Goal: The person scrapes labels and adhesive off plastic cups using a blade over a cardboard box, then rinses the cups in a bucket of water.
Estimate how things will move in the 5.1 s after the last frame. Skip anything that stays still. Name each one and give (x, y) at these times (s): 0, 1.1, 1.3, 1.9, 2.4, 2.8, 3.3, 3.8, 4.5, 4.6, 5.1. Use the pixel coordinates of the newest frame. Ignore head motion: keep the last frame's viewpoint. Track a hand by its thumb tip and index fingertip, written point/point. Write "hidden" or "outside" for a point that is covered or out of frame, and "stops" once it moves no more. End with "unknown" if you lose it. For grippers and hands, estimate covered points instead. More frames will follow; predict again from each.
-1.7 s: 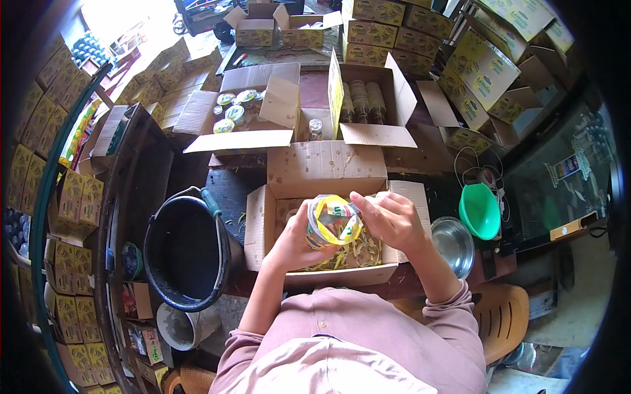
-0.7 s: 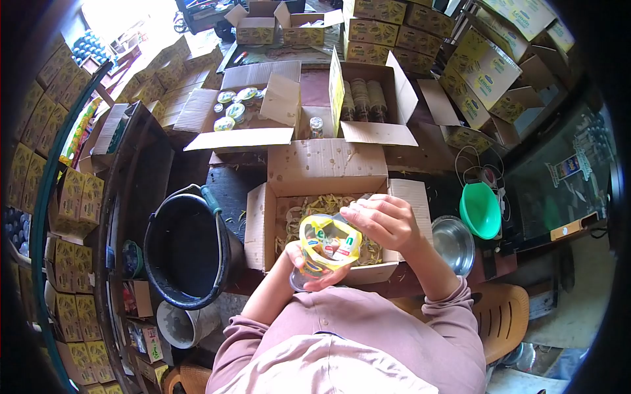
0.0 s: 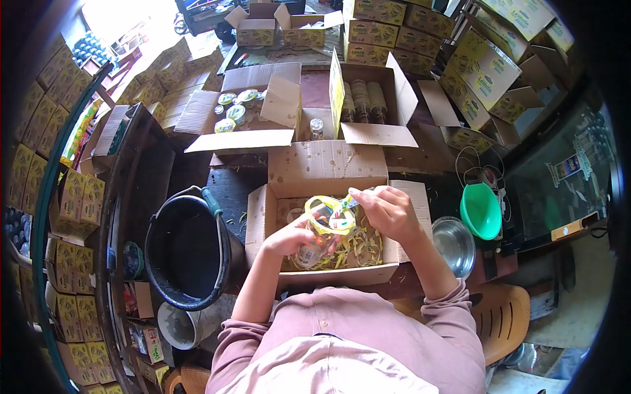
clear plastic cup with yellow rim: (323, 226) (329, 243) (328, 217) (325, 210) (307, 217) (316, 217) (320, 226) (314, 211) (315, 217) (314, 217) (321, 221)
flat metal blade: (353, 201) (343, 200) (362, 188) (369, 197) (373, 204) (368, 207) (361, 220) (357, 211) stops
left hand: (316, 239)/(338, 217) (308, 244)/(354, 246) (327, 240)/(332, 213) (318, 227)/(322, 194) (317, 231)/(296, 199) (328, 243)/(306, 197) (333, 244)/(302, 201) (327, 236)/(301, 197) (335, 238)/(303, 201) (333, 237)/(301, 202) (336, 242)/(306, 206)
right hand: (361, 208)/(353, 190) (365, 192)/(364, 188) (379, 188)/(379, 178) (359, 220)/(350, 195) (378, 221)/(384, 198) (369, 220)/(370, 211) (376, 220)/(375, 214) (353, 225)/(359, 216) (346, 228)/(351, 220) stops

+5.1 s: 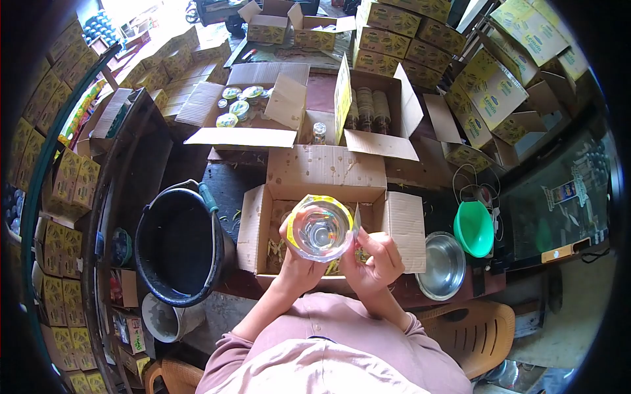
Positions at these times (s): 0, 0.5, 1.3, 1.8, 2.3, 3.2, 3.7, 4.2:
clear plastic cup with yellow rim: (320, 229) (316, 225) (321, 230) (322, 233) (324, 233) (328, 243) (323, 236) (326, 242)
left hand: (333, 251)/(308, 212) (330, 249)/(302, 208) (333, 249)/(305, 214) (332, 254)/(308, 216) (332, 257)/(314, 215) (330, 273)/(326, 221) (334, 265)/(321, 215) (332, 270)/(327, 223)

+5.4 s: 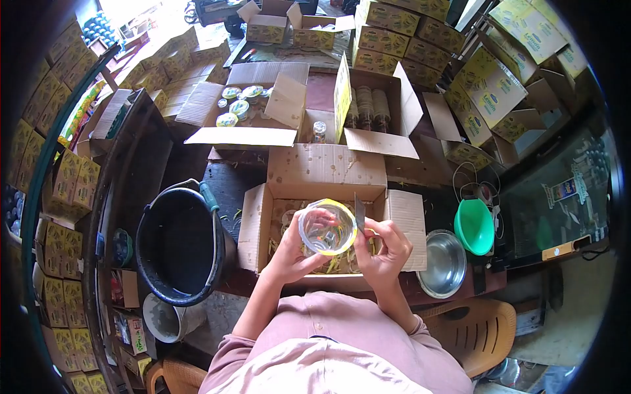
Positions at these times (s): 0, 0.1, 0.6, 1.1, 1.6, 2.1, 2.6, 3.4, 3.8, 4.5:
clear plastic cup with yellow rim: (327, 228) (327, 226) (313, 219) (320, 222) (325, 227) (319, 220) (322, 233) (325, 233) (322, 231) (328, 230)
flat metal blade: (360, 214) (360, 212) (357, 227) (356, 223) (359, 208) (350, 213) (351, 219) (352, 216) (361, 216) (361, 220)
left hand: (334, 254)/(322, 211) (334, 251)/(320, 211) (336, 242)/(294, 210) (334, 246)/(306, 209) (333, 247)/(316, 211) (331, 244)/(307, 204) (333, 256)/(318, 216) (340, 255)/(321, 213) (340, 257)/(323, 213) (346, 250)/(329, 215)

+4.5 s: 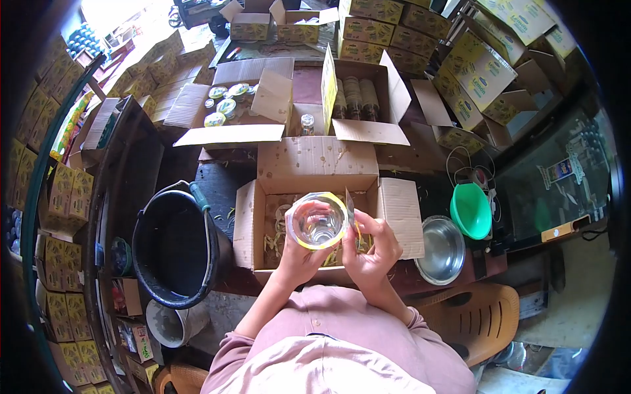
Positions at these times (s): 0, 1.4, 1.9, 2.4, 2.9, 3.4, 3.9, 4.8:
clear plastic cup with yellow rim: (317, 221) (313, 231) (322, 241) (308, 227) (316, 232) (316, 232) (319, 239) (310, 231)
flat metal blade: (350, 209) (345, 216) (345, 213) (339, 213) (345, 211) (347, 216) (345, 217) (343, 221)
left hand: (338, 241)/(318, 206) (324, 253)/(314, 212) (330, 263)/(324, 221) (325, 251)/(310, 207) (335, 255)/(315, 210) (335, 256)/(317, 212) (330, 261)/(320, 219) (334, 261)/(314, 214)
right hand: (350, 228)/(356, 212) (347, 232)/(352, 221) (349, 230)/(354, 215) (341, 232)/(347, 219) (345, 233)/(350, 220) (346, 236)/(353, 225) stops

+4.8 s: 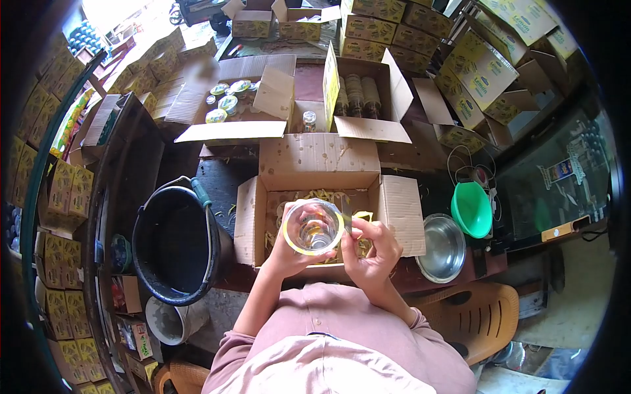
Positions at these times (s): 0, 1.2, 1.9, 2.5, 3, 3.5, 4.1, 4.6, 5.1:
clear plastic cup with yellow rim: (314, 227) (319, 224) (321, 223) (325, 232) (316, 226) (319, 232) (316, 233) (316, 225) (318, 218)
left hand: (337, 256)/(317, 209) (330, 250)/(319, 205) (335, 246)/(321, 204) (335, 256)/(330, 215) (334, 250)/(320, 203) (330, 260)/(325, 211) (332, 257)/(325, 218) (333, 252)/(318, 210) (335, 241)/(317, 200)

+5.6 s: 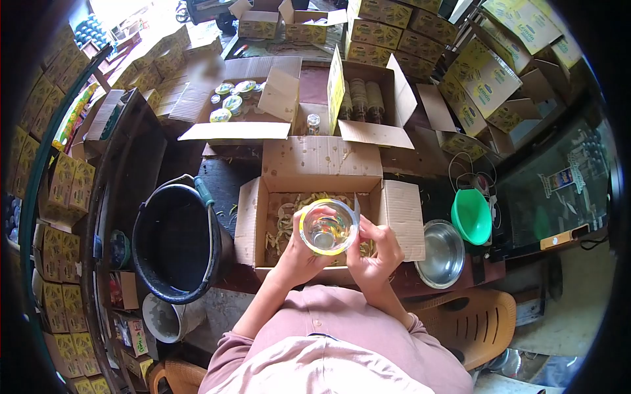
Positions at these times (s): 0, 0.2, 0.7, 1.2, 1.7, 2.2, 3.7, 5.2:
clear plastic cup with yellow rim: (327, 228) (322, 225) (320, 226) (323, 232) (322, 236) (323, 238) (320, 241) (312, 236)
flat metal blade: (357, 211) (353, 212) (354, 216) (353, 212) (351, 216) (347, 212) (345, 218) (356, 215)
left hand: (339, 247)/(321, 210) (336, 249)/(319, 209) (333, 249)/(319, 206) (335, 256)/(324, 211) (336, 258)/(329, 219) (334, 264)/(332, 223) (328, 270)/(326, 221) (321, 265)/(312, 210)

